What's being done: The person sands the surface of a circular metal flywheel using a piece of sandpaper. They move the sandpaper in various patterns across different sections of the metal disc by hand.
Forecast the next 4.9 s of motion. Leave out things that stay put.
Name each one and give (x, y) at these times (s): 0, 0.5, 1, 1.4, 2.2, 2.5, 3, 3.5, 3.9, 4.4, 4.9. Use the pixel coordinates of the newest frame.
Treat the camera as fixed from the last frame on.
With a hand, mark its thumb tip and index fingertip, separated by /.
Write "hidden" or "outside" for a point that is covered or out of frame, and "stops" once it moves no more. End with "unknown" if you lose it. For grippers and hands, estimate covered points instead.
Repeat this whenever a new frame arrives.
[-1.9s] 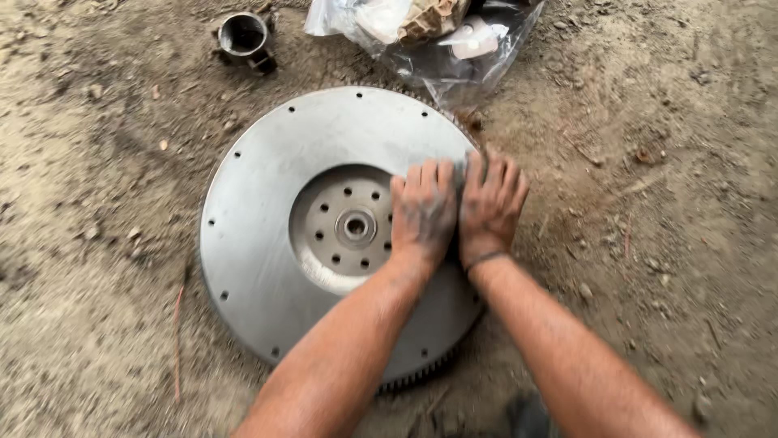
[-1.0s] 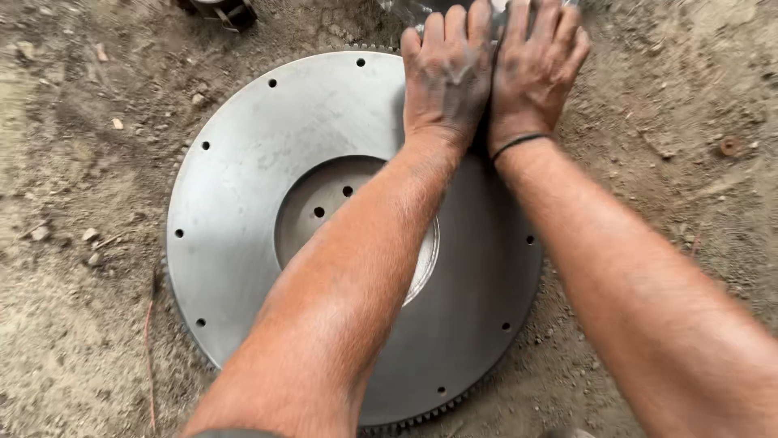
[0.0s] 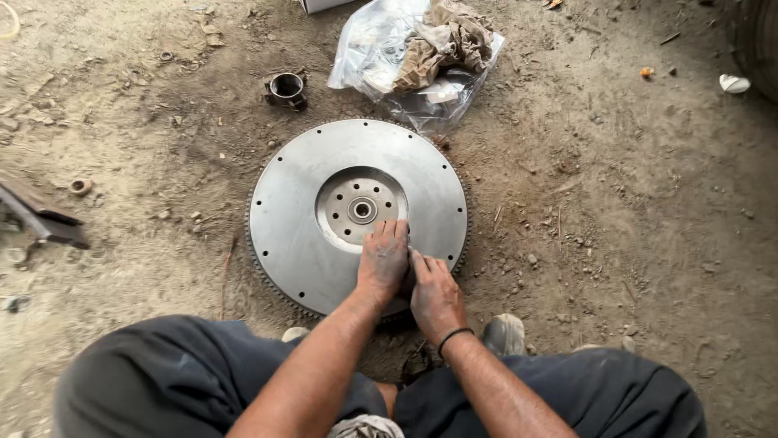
dark gray sandpaper piece: (410, 258) (407, 265) (409, 259) (415, 255) (412, 238) (406, 257) (413, 189) (396, 268) (410, 201) (404, 248) (416, 187)
left hand: (405, 244)/(402, 232) (371, 329)/(368, 242) (376, 328)/(369, 249) (410, 286)/(394, 240) (418, 280)/(420, 240) (425, 316)/(421, 265) (431, 228)/(434, 193) (407, 318)/(414, 277) (416, 240)/(422, 205) (399, 279)/(412, 247) (422, 231)/(429, 193)
right hand: (425, 281)/(415, 253) (418, 278)/(423, 261) (415, 273)/(428, 260) (424, 269)/(421, 250) (403, 262)/(424, 239) (393, 284)/(419, 253) (406, 206)/(427, 190) (384, 294)/(414, 269) (397, 218)/(420, 196) (389, 275)/(418, 250) (400, 207)/(428, 184)

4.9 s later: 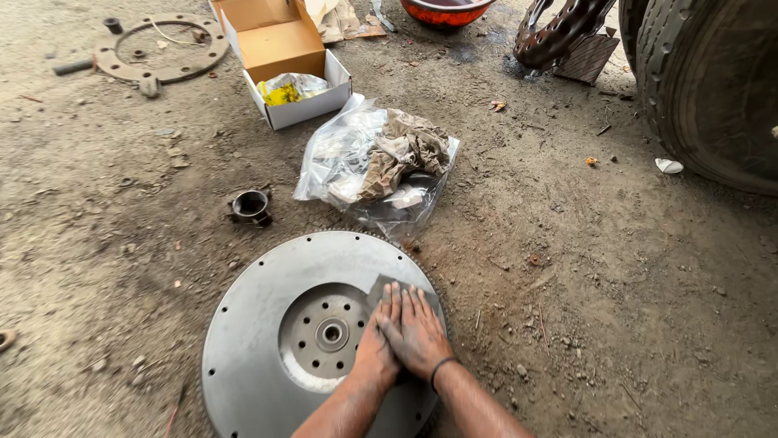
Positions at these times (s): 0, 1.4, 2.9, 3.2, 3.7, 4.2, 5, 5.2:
dark gray sandpaper piece: (395, 292) (387, 257) (393, 287) (390, 352) (396, 302) (392, 299) (392, 295) (390, 268)
left hand: (407, 339)/(410, 297) (399, 301)/(403, 262) (407, 333)/(410, 292) (402, 385)/(407, 349) (409, 346)/(410, 307) (405, 344)/(407, 305) (402, 335)/(407, 299) (403, 306)/(409, 271)
right hand: (380, 318)/(408, 287) (375, 276)/(400, 254) (379, 313)/(407, 284) (377, 386)/(408, 352) (379, 330)/(408, 298) (375, 330)/(404, 296) (377, 318)/(405, 288) (377, 288)/(404, 262)

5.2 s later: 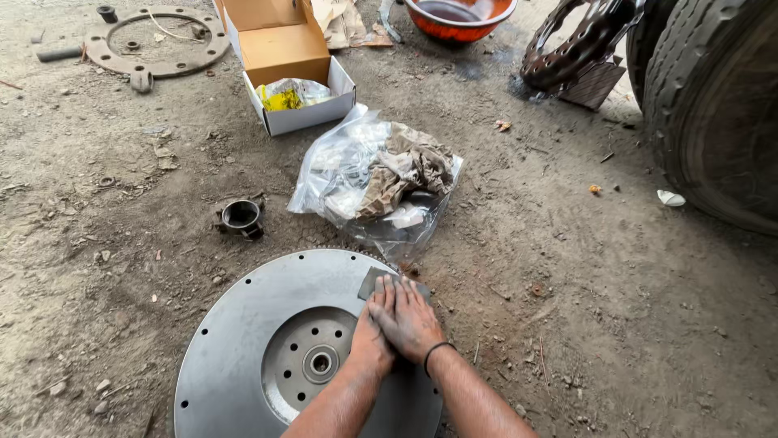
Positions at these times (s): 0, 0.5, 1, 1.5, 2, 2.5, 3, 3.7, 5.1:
dark gray sandpaper piece: (384, 283) (390, 356) (388, 280) (398, 325) (400, 320) (397, 291) (400, 348) (401, 309) (407, 358)
left hand: (395, 324)/(403, 287) (399, 418)/(407, 361) (396, 318)/(400, 280) (400, 387)/(409, 338) (408, 374)/(410, 325) (403, 339)/(410, 295) (407, 412)/(411, 355) (406, 363)/(409, 316) (415, 413)/(421, 357)
right hand: (371, 305)/(399, 278) (370, 403)/(404, 355) (373, 300)/(399, 274) (374, 358)/(404, 319) (378, 343)/(406, 312) (380, 314)/(408, 289) (379, 373)/(409, 337) (381, 332)/(409, 302) (377, 386)/(414, 347)

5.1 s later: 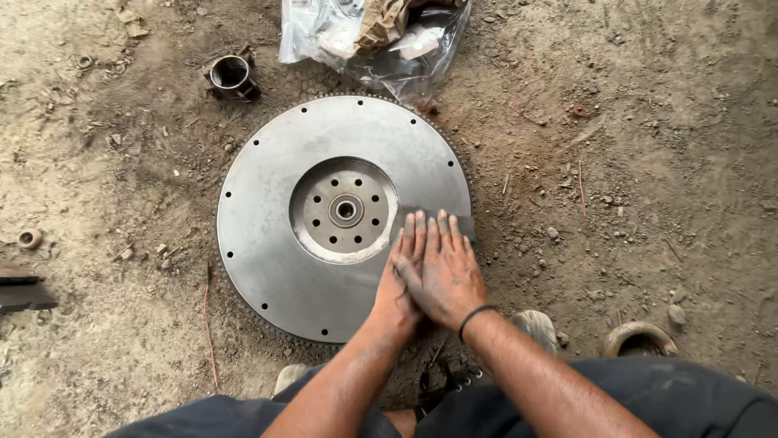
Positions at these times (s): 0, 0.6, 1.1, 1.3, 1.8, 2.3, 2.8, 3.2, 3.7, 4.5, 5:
dark gray sandpaper piece: (429, 224) (396, 113) (435, 224) (418, 176) (400, 132) (432, 200) (412, 121) (447, 208) (445, 243) (441, 239) (442, 225)
left hand: (443, 271)/(445, 221) (415, 158)/(410, 114) (437, 276)/(450, 227) (427, 222)/(424, 177) (412, 175)/(410, 130) (440, 242)/(440, 198) (423, 172)/(424, 124) (425, 227)/(450, 198) (425, 284)/(413, 242) (403, 318)/(386, 233) (412, 240)/(400, 206)
right hand: (396, 255)/(435, 213) (378, 133)/(403, 100) (401, 257)/(437, 215) (390, 207)/(419, 162) (377, 158)/(404, 122) (396, 229)/(437, 192) (388, 145)/(421, 110) (419, 237)/(462, 200) (422, 262)/(444, 235) (426, 268)/(443, 242) (448, 249)/(439, 226)

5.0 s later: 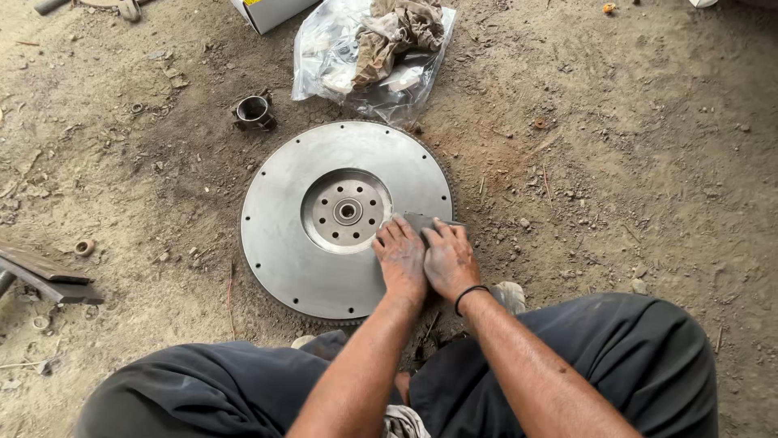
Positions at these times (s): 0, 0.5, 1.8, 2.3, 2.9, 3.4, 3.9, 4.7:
dark gray sandpaper piece: (427, 226) (414, 229) (410, 215) (400, 182) (406, 192) (416, 206) (407, 165) (426, 178)
left hand: (403, 242)/(391, 212) (389, 232)/(378, 228) (404, 215)/(395, 195) (416, 205)/(385, 182) (404, 202)/(391, 192) (402, 204)/(393, 202) (404, 206)/(398, 214) (404, 205)/(398, 212)
right hand: (432, 245)/(424, 228) (405, 229)/(422, 229) (417, 216)/(413, 210) (399, 169)/(415, 189) (408, 176)/(420, 188) (421, 189)/(433, 199) (411, 145)/(422, 155) (431, 161)/(441, 173)

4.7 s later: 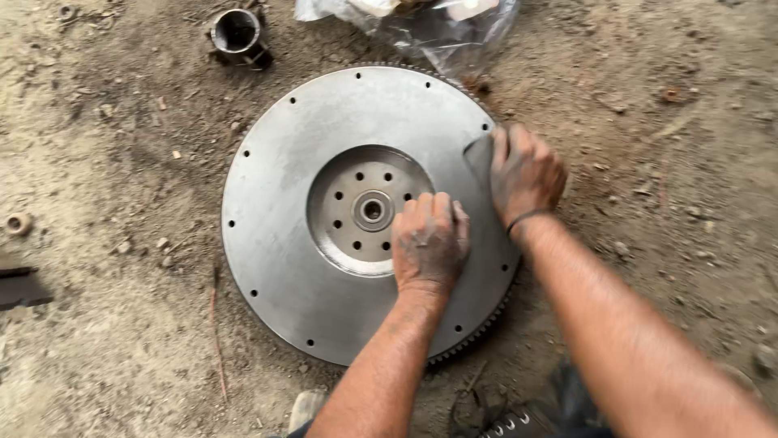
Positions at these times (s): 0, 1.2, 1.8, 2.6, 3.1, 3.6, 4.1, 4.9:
dark gray sandpaper piece: (486, 155) (490, 157) (475, 137) (463, 123) (466, 222) (470, 150) (439, 242) (470, 191)
left hand: (457, 204)/(447, 215) (453, 200)/(444, 212) (455, 196)/(446, 204) (451, 193)/(444, 202) (434, 191)/(426, 194) (418, 229)/(410, 237) (414, 220)/(402, 236) (431, 218)/(405, 226)
right hand: (498, 131)/(509, 147) (505, 129)/(512, 145) (486, 109)/(498, 124) (465, 91)/(477, 105) (467, 214)/(467, 217) (477, 124)/(489, 137) (437, 244)/(452, 250) (475, 171)/(497, 189)

